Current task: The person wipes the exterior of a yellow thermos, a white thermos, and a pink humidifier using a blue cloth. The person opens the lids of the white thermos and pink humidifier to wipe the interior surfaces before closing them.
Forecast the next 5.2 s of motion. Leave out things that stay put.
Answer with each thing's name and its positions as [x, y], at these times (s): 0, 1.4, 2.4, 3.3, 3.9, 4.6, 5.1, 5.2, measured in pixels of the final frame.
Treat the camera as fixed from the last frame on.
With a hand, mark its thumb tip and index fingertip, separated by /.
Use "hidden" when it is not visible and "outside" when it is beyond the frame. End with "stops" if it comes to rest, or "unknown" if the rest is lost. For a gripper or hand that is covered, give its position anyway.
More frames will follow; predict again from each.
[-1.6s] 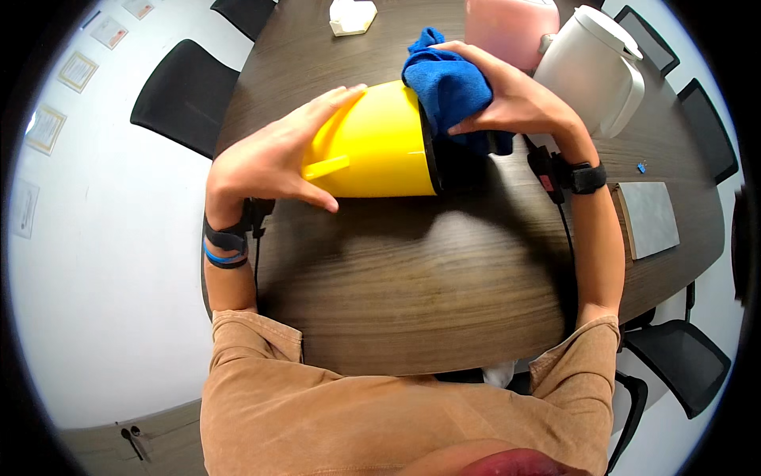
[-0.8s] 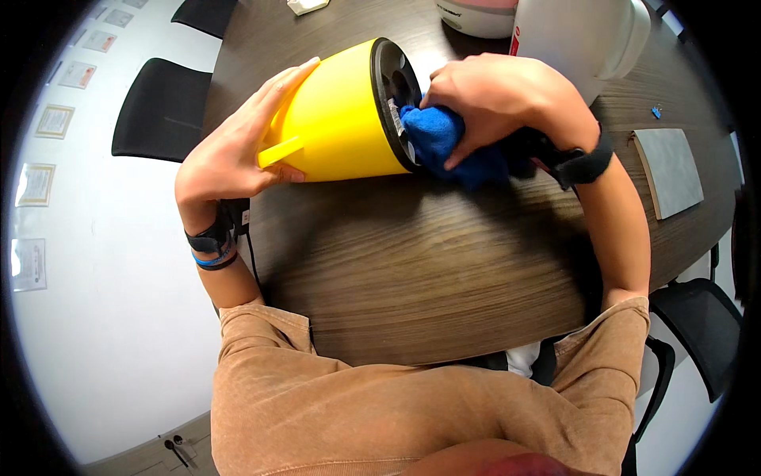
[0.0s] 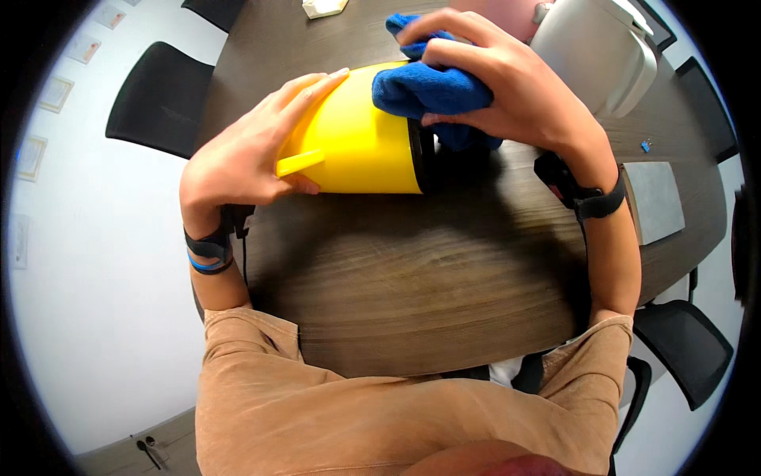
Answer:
blue cloth: [434, 86] [477, 156] [484, 130] [470, 171] [457, 126] [457, 162] [463, 162] [463, 155]
left hand: [310, 180]/[347, 77] [316, 173]/[344, 75] [315, 167]/[345, 73] [317, 165]/[338, 66] [323, 168]/[350, 69] [319, 178]/[342, 74] stops
right hand: [425, 113]/[405, 58] [454, 127]/[455, 100] [447, 110]/[428, 84] [455, 169]/[459, 158] [434, 80]/[427, 65] [437, 117]/[434, 106] [448, 111]/[429, 100] [449, 110]/[425, 98]

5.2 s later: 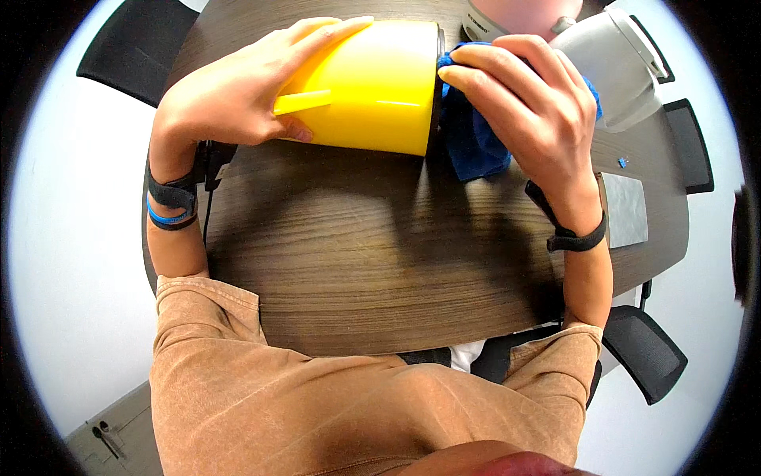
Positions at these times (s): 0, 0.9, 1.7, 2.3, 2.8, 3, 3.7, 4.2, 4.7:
blue cloth: [476, 133] [477, 117] [471, 185] [472, 198] [467, 159] [466, 164] [469, 162] [482, 140] [476, 149]
left hand: [305, 129]/[358, 26] [290, 124]/[355, 28] [314, 135]/[359, 12] [306, 114]/[361, 16] [301, 119]/[360, 21] [307, 124]/[369, 20] [298, 123]/[362, 25] [318, 140]/[377, 14] [299, 126]/[358, 22]
right hand: [469, 87]/[454, 70] [458, 47]/[455, 30] [436, 141]/[439, 119] [440, 156]/[457, 141] [450, 81]/[443, 67] [470, 120]/[455, 105] [463, 107]/[458, 98] [439, 174]/[438, 167] [487, 197]/[475, 112]

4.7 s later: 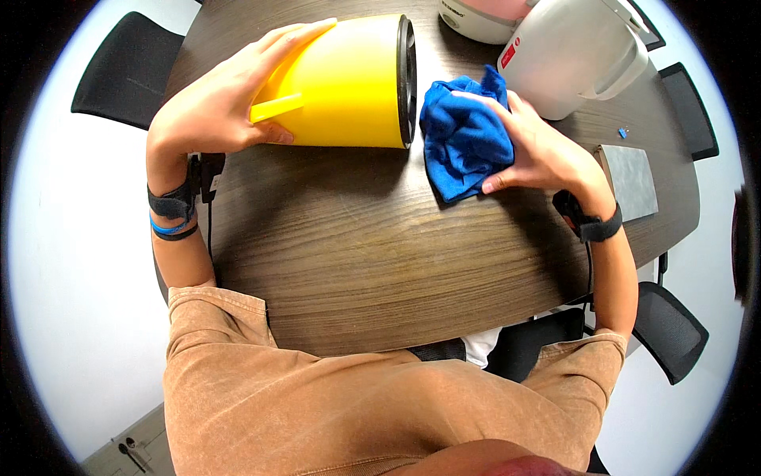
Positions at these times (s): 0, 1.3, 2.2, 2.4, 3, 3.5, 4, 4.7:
yellow thermos: [333, 86] [356, 72] [366, 75] [352, 91] [359, 41] [308, 3] outside outside
blue cloth: [466, 134] [432, 134] [492, 87] [487, 83] [485, 103] [480, 107] [481, 107] [492, 122]
white thermos: [568, 54] [568, 54] [568, 54] [568, 54] [568, 54] [568, 54] [568, 54] [577, 39]
left hand: [288, 133]/[328, 27] [280, 136]/[336, 31] [286, 141]/[335, 32] [278, 155]/[340, 54] [295, 86]/[386, 91] [287, 24]/[347, 29] [476, 26]/outside [620, 86]/[590, 55]
right hand: [485, 182]/[459, 98] [440, 170]/[414, 127] [482, 97]/[477, 91] [473, 90]/[470, 92] [484, 100]/[458, 87] [475, 100]/[463, 91] [468, 98]/[465, 97] [488, 115]/[481, 99]

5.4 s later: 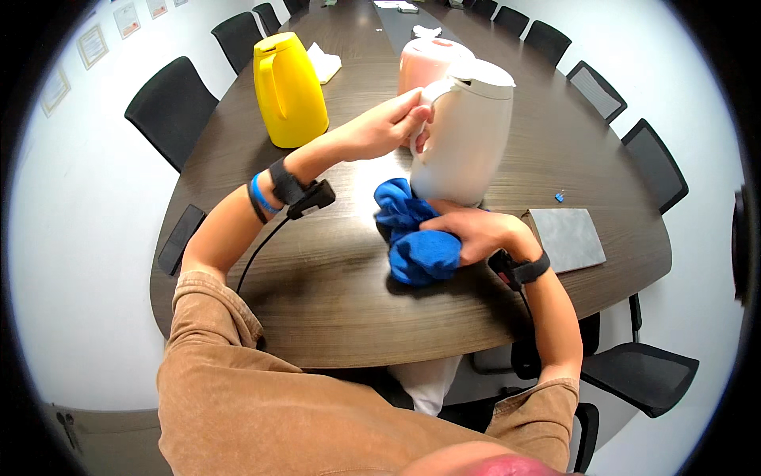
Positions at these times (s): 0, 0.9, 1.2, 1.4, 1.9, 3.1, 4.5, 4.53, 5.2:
blue cloth: [416, 236] [478, 176] [478, 176] [478, 176] [478, 176] [478, 176] [492, 201] [489, 197] [472, 191]
white thermos: [464, 137] [397, 155] [395, 160] [394, 159] [395, 163] [388, 156] [361, 139] stops
white thermos lid with black stopper: [483, 74] [441, 101] [438, 105] [443, 106] [442, 108] [467, 69] [457, 225] stops
left hand: [426, 108]/[430, 122] [348, 150]/[352, 142] [344, 156]/[357, 118] [345, 150]/[357, 123] [341, 149]/[354, 126] [331, 115]/[341, 114] [452, 249]/[454, 186] [450, 249]/[454, 187] [448, 249]/[460, 181]
right hand: [446, 261]/[423, 242] [404, 107]/[388, 69] [401, 114]/[370, 82] [435, 123]/[368, 96] [431, 119]/[357, 94] [462, 81]/[430, 23] [497, 216]/[485, 190] [495, 215]/[482, 189] [475, 204]/[469, 184]

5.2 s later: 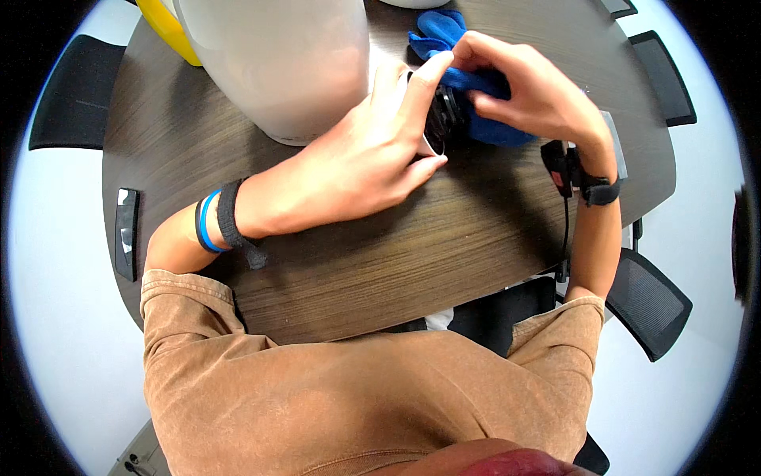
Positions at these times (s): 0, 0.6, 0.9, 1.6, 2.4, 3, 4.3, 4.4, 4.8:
blue cloth: [470, 81] [468, 81] [474, 85] [473, 94] [476, 95] [478, 97] stops
white thermos lid with black stopper: [436, 117] [407, 84] [404, 79] [400, 96] [404, 95] [402, 93] [409, 104] stops
left hand: [431, 159]/[445, 61] [407, 117]/[425, 30] [402, 118]/[414, 18] [400, 137]/[383, 58] [401, 137]/[389, 68] [403, 135]/[383, 64] [405, 147]/[390, 72] [406, 150]/[392, 74] [410, 146]/[399, 72]
right hand: [469, 91]/[459, 64] [443, 82]/[437, 68] [443, 87]/[443, 76] [441, 114]/[431, 83] [453, 130]/[435, 88] [445, 96]/[438, 79] [449, 109]/[440, 92] [452, 112]/[445, 96] [447, 108]/[449, 90]

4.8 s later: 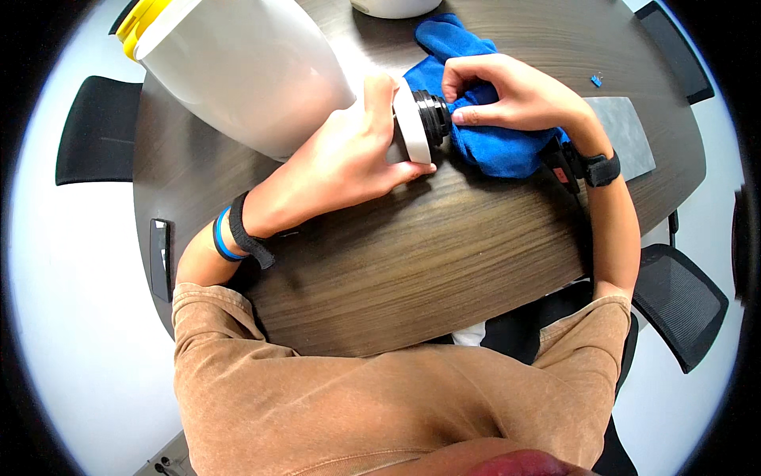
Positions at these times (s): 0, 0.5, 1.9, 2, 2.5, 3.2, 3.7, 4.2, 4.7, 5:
blue cloth: [487, 101] [479, 104] [486, 118] [485, 118] [486, 136] [494, 148] [479, 134] [496, 128] [485, 112] [494, 136]
white thermos lid with black stopper: [420, 119] [418, 121] [424, 121] [422, 118] [424, 117] [428, 110] [428, 116] [441, 124] [431, 116] [432, 97]
left hand: [423, 164]/[399, 88] [423, 170]/[394, 95] [421, 166]/[403, 94] [422, 163]/[399, 96] [428, 165]/[404, 87] [435, 166]/[410, 66] [437, 173]/[414, 67] [445, 182]/[435, 75] [422, 164]/[427, 60] [433, 152]/[414, 44]
right hand: [457, 119]/[458, 98] [471, 140]/[459, 105] [477, 126]/[464, 113] [474, 158]/[458, 109] [462, 114]/[457, 92] [474, 113]/[467, 98] [463, 109]/[438, 66] [514, 112]/[454, 79] [505, 92]/[450, 68] [485, 103]/[455, 66]

